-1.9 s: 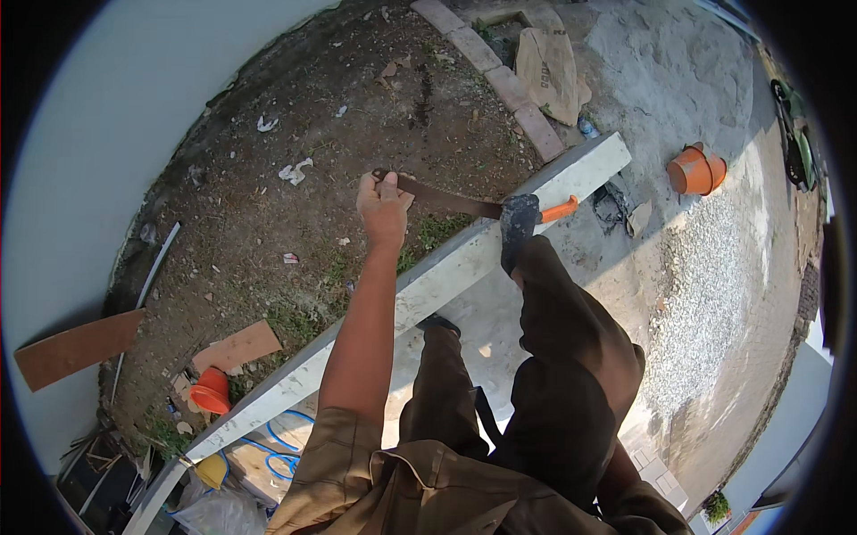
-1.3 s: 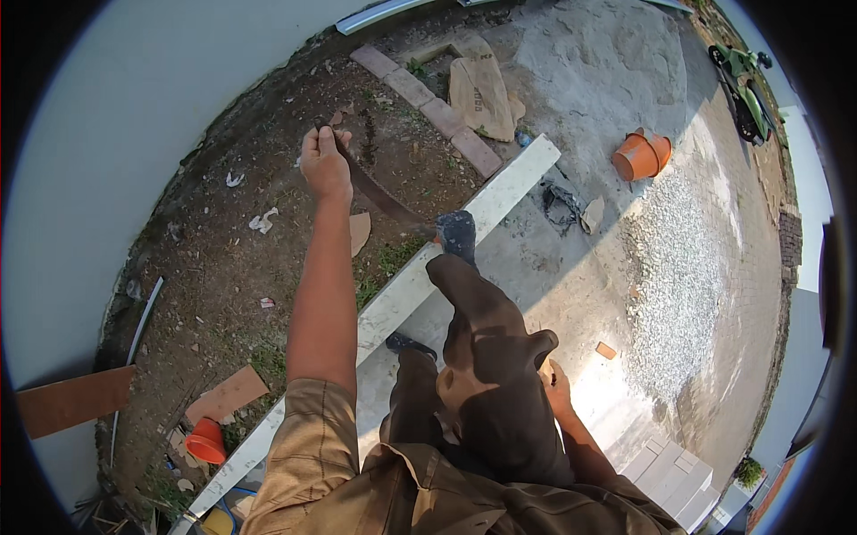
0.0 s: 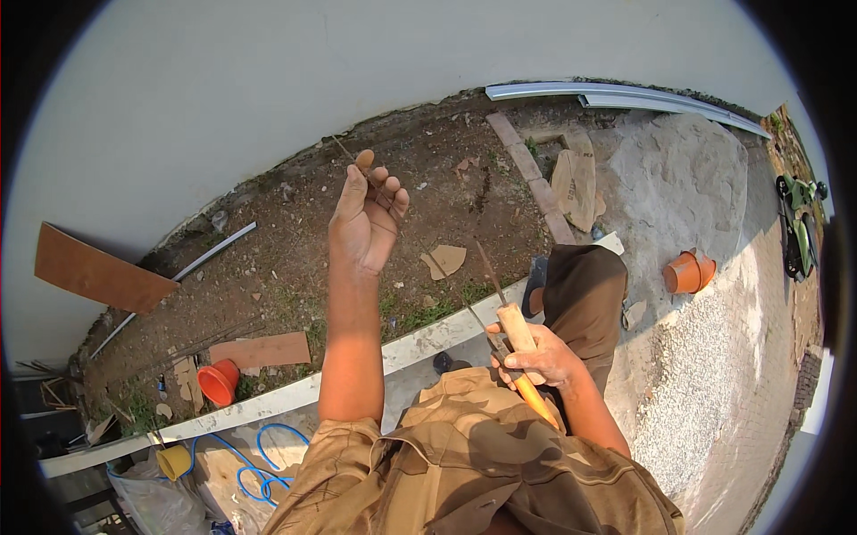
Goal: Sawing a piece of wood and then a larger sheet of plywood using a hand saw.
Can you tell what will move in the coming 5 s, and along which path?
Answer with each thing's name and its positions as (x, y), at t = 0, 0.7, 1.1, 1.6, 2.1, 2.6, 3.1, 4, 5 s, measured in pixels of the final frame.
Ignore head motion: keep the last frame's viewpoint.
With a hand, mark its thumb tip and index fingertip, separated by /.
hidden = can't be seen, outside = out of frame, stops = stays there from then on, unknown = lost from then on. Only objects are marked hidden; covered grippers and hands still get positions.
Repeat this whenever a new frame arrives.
curved hand saw with orange handle: (435, 263) (452, 279) (454, 288) (432, 300) (426, 309) (371, 312) (366, 325) (383, 366) (271, 501)
metal file with wooden handle: (506, 308) (511, 310) (506, 317) (490, 323) (470, 328) (459, 316) (422, 357) (447, 389) (325, 501)
left hand: (349, 171)/(369, 157) (428, 254)/(430, 229) (431, 260)/(430, 237) (412, 271)/(413, 260) (439, 321)/(449, 320) (372, 329)/(353, 314) (373, 336)/(390, 332) (391, 374)/(405, 380) (283, 508)/(295, 504)
right hand: (507, 362)/(488, 331) (510, 366)/(493, 332) (507, 372)/(489, 340) (492, 371)/(477, 348) (475, 373)/(463, 357) (465, 349)/(466, 320) (443, 379)/(431, 345) (468, 409)/(455, 381) (335, 509)/(327, 493)

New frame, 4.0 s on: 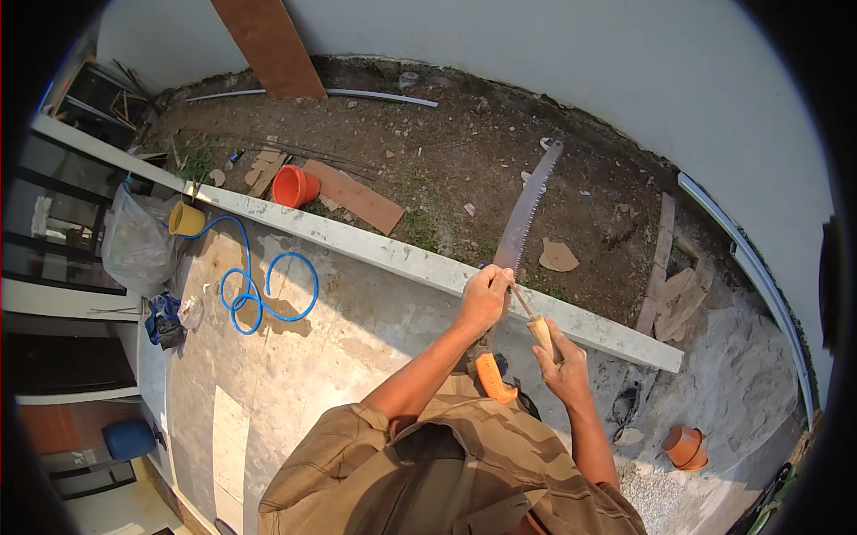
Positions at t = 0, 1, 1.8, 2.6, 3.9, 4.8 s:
curved hand saw with orange handle: (506, 261) (277, 290) (233, 252) (211, 194) (221, 96) (222, 67)
metal file with wooden handle: (536, 321) (329, 330) (261, 267) (258, 148) (332, 59) (240, 49)
left hand: (509, 271)/(509, 287) (283, 305)/(296, 311) (235, 260)/(248, 267) (214, 191)/(219, 192) (219, 99)/(226, 102) (228, 62)/(232, 64)
right hand: (536, 352)/(547, 321) (332, 344)/(338, 325) (262, 275)/(271, 261) (250, 156)/(267, 151) (324, 61)/(332, 61) (239, 47)/(245, 48)

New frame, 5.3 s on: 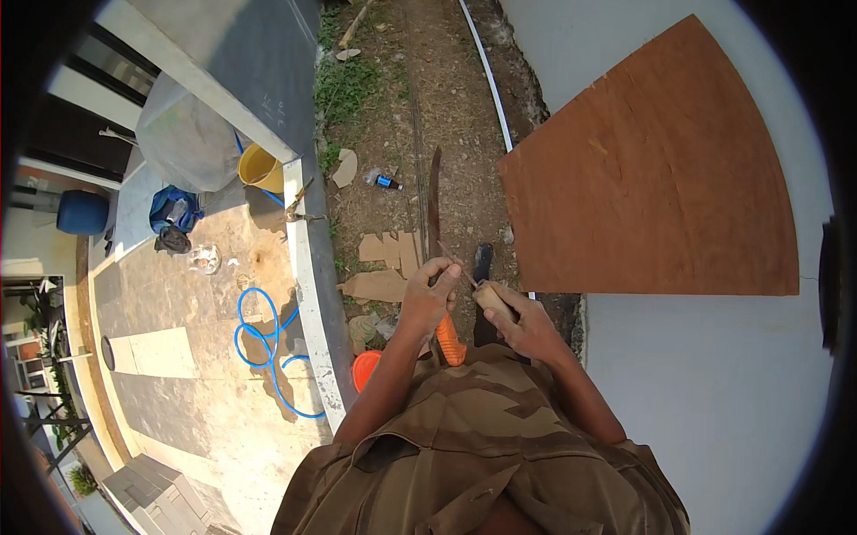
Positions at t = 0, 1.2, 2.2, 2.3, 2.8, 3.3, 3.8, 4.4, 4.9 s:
curved hand saw with orange handle: (434, 247) (324, 25) outside outside outside outside outside outside outside
metal file with wooden handle: (481, 289) (370, 33) outside outside outside outside outside outside outside
left hand: (458, 267)/(459, 270) (342, 24)/(348, 30) outside outside outside outside outside outside outside
right hand: (490, 312)/(492, 285) (387, 35)/(389, 36) outside outside outside outside outside outside outside

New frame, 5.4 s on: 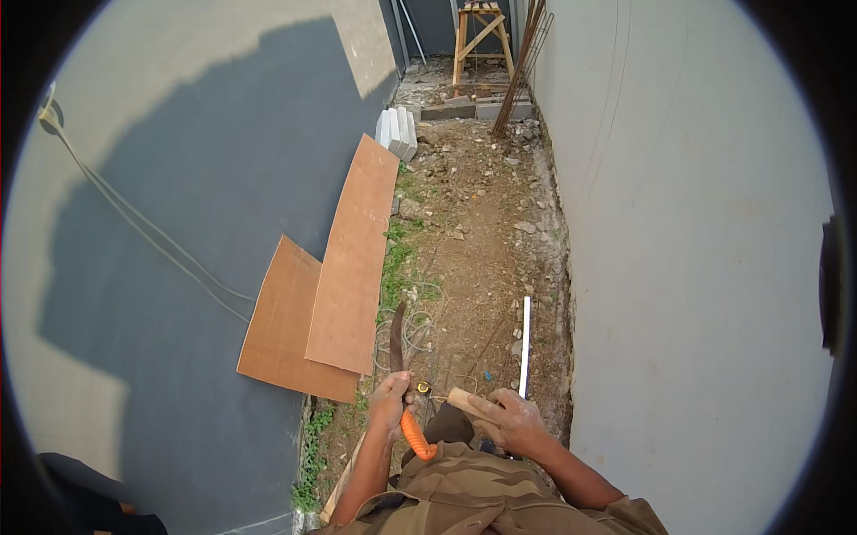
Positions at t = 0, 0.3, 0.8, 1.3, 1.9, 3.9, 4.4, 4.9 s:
curved hand saw with orange handle: (396, 365) (408, 308) (412, 210) (413, 159) (421, 118) (417, 67) (433, 65) (426, 74)
metal file with wooden handle: (454, 396) (457, 331) (453, 222) (452, 156) (449, 112) hidden hidden hidden
left hand: (402, 372)/(409, 376) (417, 312)/(425, 317) (421, 214)/(427, 222) (420, 162)/(425, 167) (424, 120)/(428, 124) (422, 67)/(422, 69) (428, 61)/(427, 65) (424, 70)/(423, 74)
right hand: (479, 426)/(472, 398) (477, 353)/(476, 327) (468, 234)/(469, 220) (469, 161)/(465, 157) (458, 112)/(457, 113) (488, 7)/(488, 4) unknown

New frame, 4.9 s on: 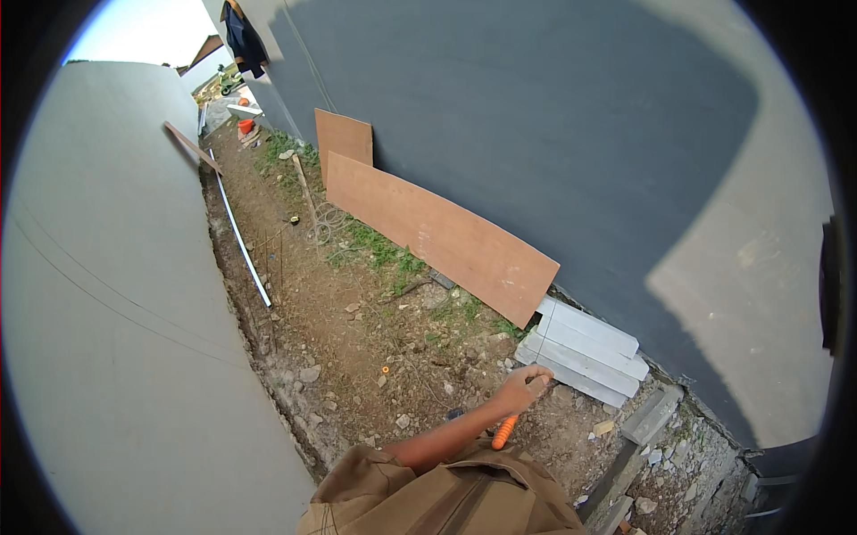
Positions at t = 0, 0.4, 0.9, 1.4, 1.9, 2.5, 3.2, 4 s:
curved hand saw with orange handle: (530, 379) (426, 273) (361, 248) (305, 187) (348, 233) (297, 189) (277, 173) (256, 139)
left hand: (547, 378)/(549, 378) (447, 309)/(457, 290) (331, 306)/(334, 305) (267, 305)/(273, 309) (213, 256)/(215, 259) (218, 209)/(220, 214) (202, 176)/(203, 179) (199, 161)/(200, 163)
right hand: outside (449, 353)/(460, 320) (378, 276)/(382, 276) (312, 207)/(316, 211) (350, 247)/(358, 250) (293, 195)/(301, 197) (275, 180)/(278, 181) (255, 142)/(259, 141)

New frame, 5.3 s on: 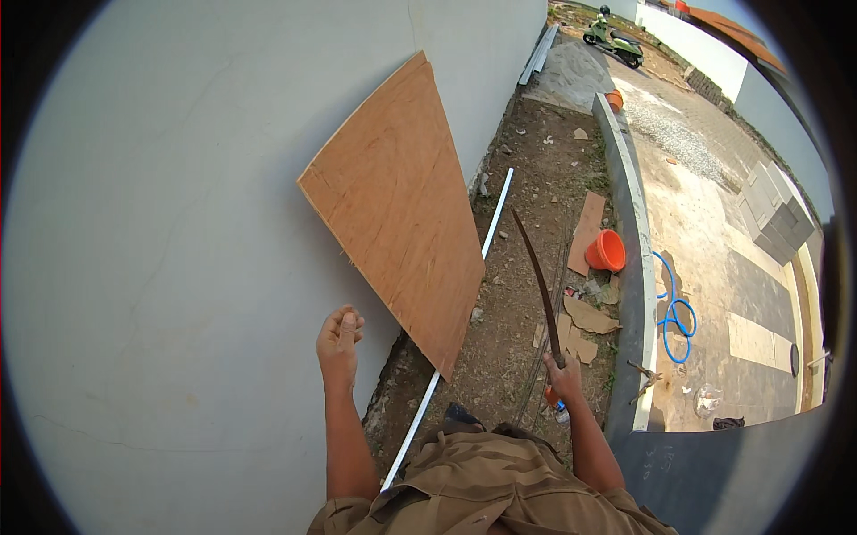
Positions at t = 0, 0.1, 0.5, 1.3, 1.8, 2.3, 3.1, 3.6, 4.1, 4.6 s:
curved hand saw with orange handle: (550, 321) (530, 291) (469, 134) (425, 152) (467, 92) (352, 137) (289, 192) (123, 452) hidden hidden
large plywood sheet: (406, 214) (406, 214) (395, 197) (394, 245) (383, 305) (365, 396) (325, 453) outside hidden hidden
left hand: (349, 316)/(351, 311) (331, 252)/(326, 248) (320, 214)/(316, 221) (326, 405)/(303, 390) (355, 510)/(338, 482) outside outside unknown
right hand: (546, 357)/(554, 369) (526, 324)/(535, 335) (475, 199)/(482, 210) (499, 173)/(503, 182) (490, 131)/(497, 156) (380, 202)/(371, 195) (306, 266)/(325, 240) (161, 494)/(148, 450) unknown

